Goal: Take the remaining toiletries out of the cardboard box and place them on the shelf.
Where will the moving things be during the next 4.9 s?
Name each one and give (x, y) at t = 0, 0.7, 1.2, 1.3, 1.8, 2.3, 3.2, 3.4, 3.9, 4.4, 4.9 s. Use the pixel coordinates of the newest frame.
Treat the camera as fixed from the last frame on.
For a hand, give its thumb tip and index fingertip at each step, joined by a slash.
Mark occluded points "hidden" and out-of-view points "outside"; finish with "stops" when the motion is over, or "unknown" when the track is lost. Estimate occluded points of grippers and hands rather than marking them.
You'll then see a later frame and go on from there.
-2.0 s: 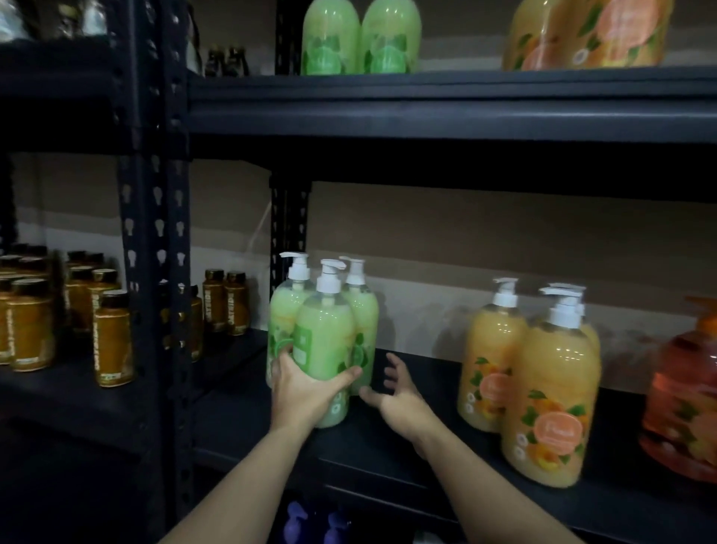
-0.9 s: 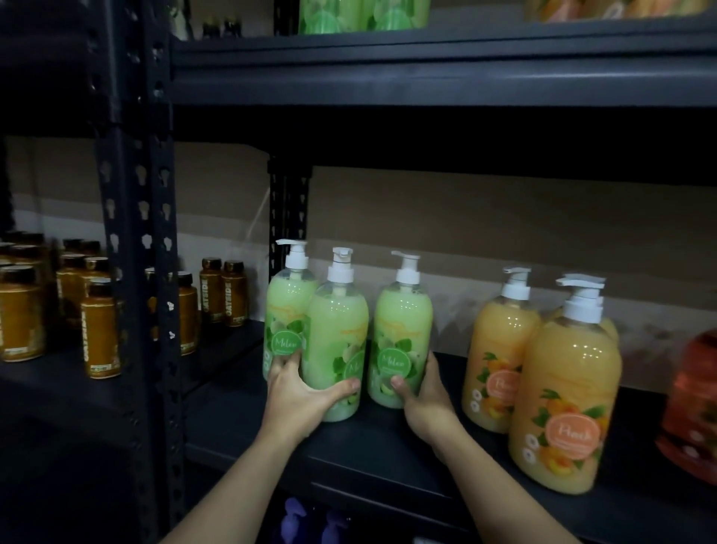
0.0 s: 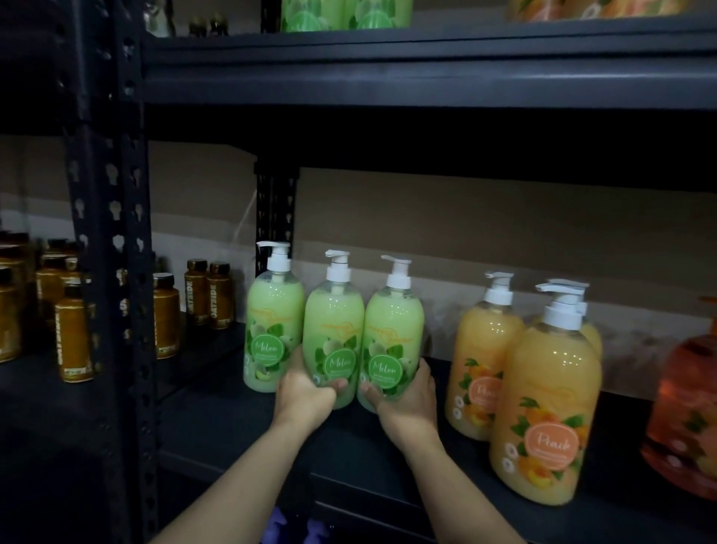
green melon soap pump bottle: (333, 337) (325, 331) (317, 329) (314, 329) (314, 328) (308, 327) (293, 325) (287, 323) (267, 321) stops
green melon soap pump bottle: (391, 341) (388, 339) (378, 337) (376, 337) (376, 337) (377, 337) (380, 335) (382, 334) (387, 337) stops
green melon soap pump bottle: (272, 324) (272, 324) (272, 324) (272, 324) (272, 324) (272, 324) (272, 324) (272, 324) (266, 318) (263, 321) (304, 348)
left hand: (343, 382)/(318, 348) (350, 373)/(303, 350) (344, 379)/(298, 353) (341, 378)/(299, 354) (336, 374)/(305, 353) (333, 372)/(304, 353) (331, 375)/(300, 353) (331, 377)/(298, 367) (279, 349)/(213, 320) (270, 354)/(223, 337) (313, 386)/(257, 358)
right hand: (363, 385)/(407, 354) (357, 384)/(400, 356) (352, 380)/(394, 354) (350, 380)/(393, 354) (348, 385)/(391, 353) (348, 384)/(385, 355) (340, 382)/(387, 361) (337, 381)/(387, 360) (342, 406)/(393, 399) (338, 406)/(389, 402) (360, 418)/(391, 399)

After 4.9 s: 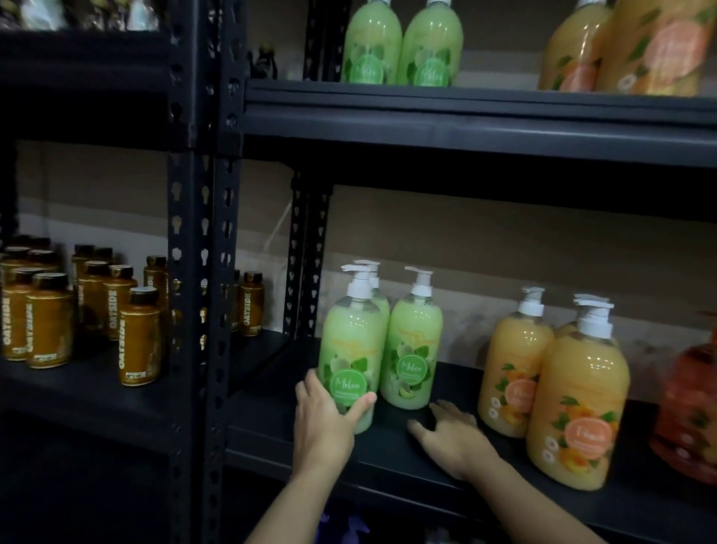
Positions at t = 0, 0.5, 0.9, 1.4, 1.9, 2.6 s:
green melon soap pump bottle: (351, 354) (383, 358) stops
left hand: (374, 388)/(315, 363) (407, 393)/(346, 364) (406, 414)/(354, 377) (405, 415)/(356, 380) (403, 417)/(355, 380) (407, 435)/(344, 385)
right hand: (409, 418)/(430, 401) (421, 418)/(432, 404) (420, 417)/(432, 397) (420, 416)/(432, 395) (420, 418)/(431, 403) (427, 418)/(435, 428)

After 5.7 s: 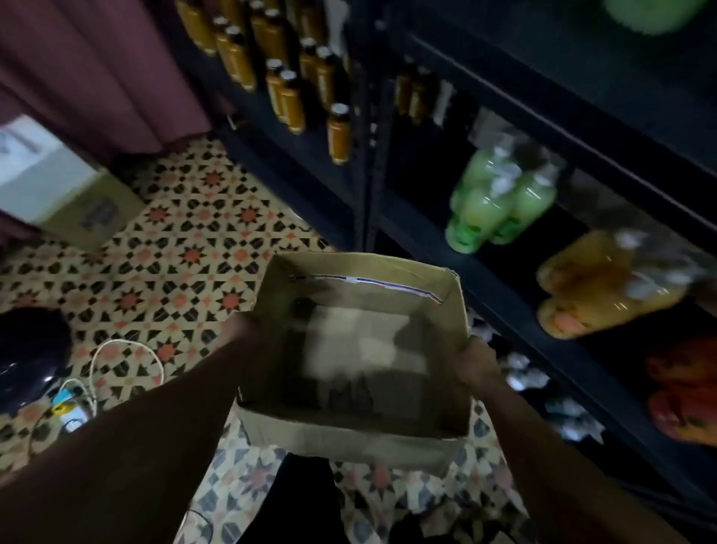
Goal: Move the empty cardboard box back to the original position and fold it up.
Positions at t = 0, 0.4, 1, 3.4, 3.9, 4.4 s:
open cardboard box with striped tape: (354, 353) (207, 281) (105, 181) (119, 171) (62, 104) hidden
right hand: (458, 351)/(463, 354) (330, 257)/(336, 260) (202, 145)/(207, 154) (176, 157)/(183, 151) (155, 72)/(169, 79) (269, 119)/(289, 128)

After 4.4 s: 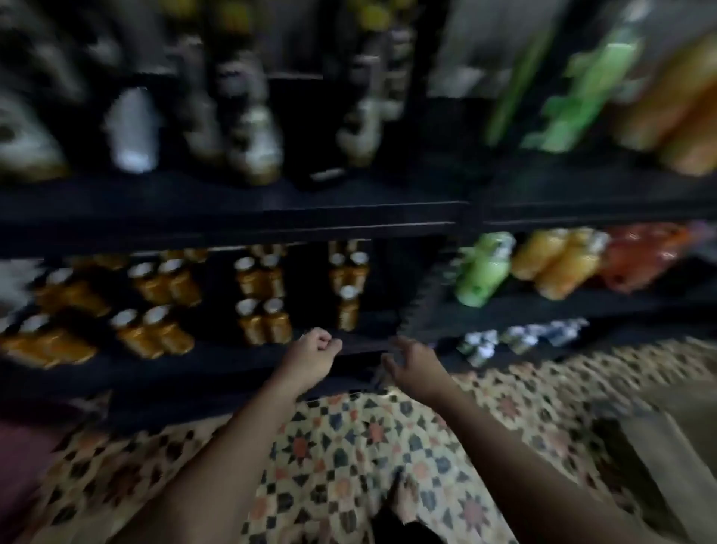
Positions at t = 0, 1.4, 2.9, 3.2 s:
brown cardboard box with flaps: (667, 460) (667, 460) (668, 485) (687, 480)
left hand: (338, 334)/(333, 338) outside (684, 412)/(676, 410) (697, 400)/(690, 401)
right hand: (384, 356)/(387, 346) outside outside outside

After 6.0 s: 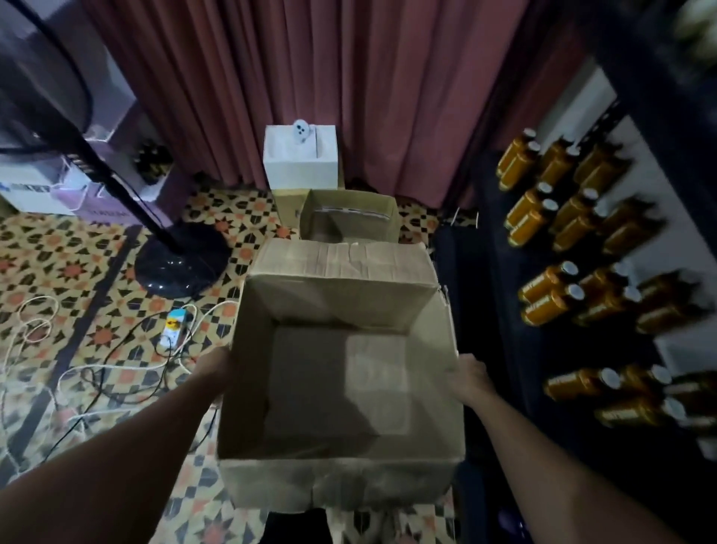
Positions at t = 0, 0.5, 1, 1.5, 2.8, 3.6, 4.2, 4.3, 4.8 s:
brown cardboard box with flaps: (342, 379) (334, 327) (333, 337) (337, 334) (339, 336) (337, 325) (337, 322) stops
right hand: (451, 374)/(452, 376) (409, 323)/(410, 328) (394, 342)/(396, 349) (394, 340)/(399, 343) (400, 326)/(395, 336) (369, 305)/(372, 307) (389, 287)/(389, 287) (402, 283)/(395, 286) (381, 302)/(395, 291)

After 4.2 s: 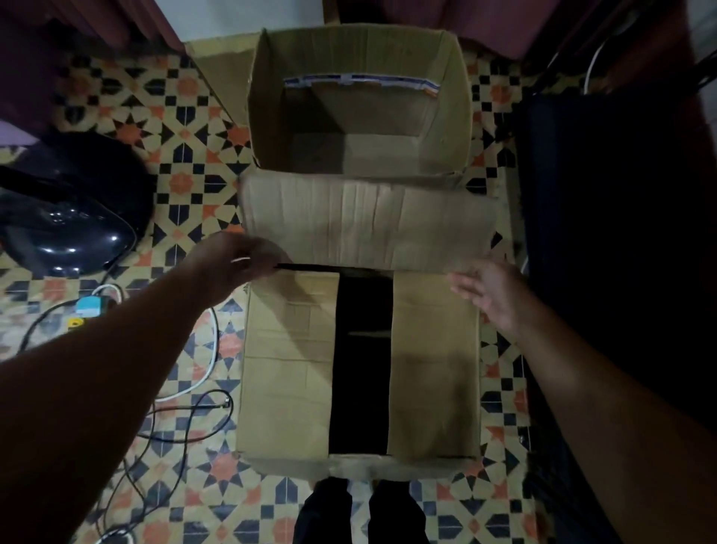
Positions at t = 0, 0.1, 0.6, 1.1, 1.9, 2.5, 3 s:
brown cardboard box with flaps: (360, 357) (361, 355) (360, 345) (358, 343) (359, 368) (356, 336) (359, 333)
left hand: (258, 243)/(269, 244) (221, 223)/(249, 239) (258, 290)/(235, 259) (269, 311)/(246, 311) (268, 425)/(244, 430) (270, 361)/(235, 349) (265, 351)/(260, 344)
right hand: (464, 262)/(459, 257) (499, 254)/(475, 256) (449, 299)/(475, 266) (455, 337)/(480, 323) (486, 461)/(491, 436) (467, 366)/(480, 352) (461, 356)/(474, 334)

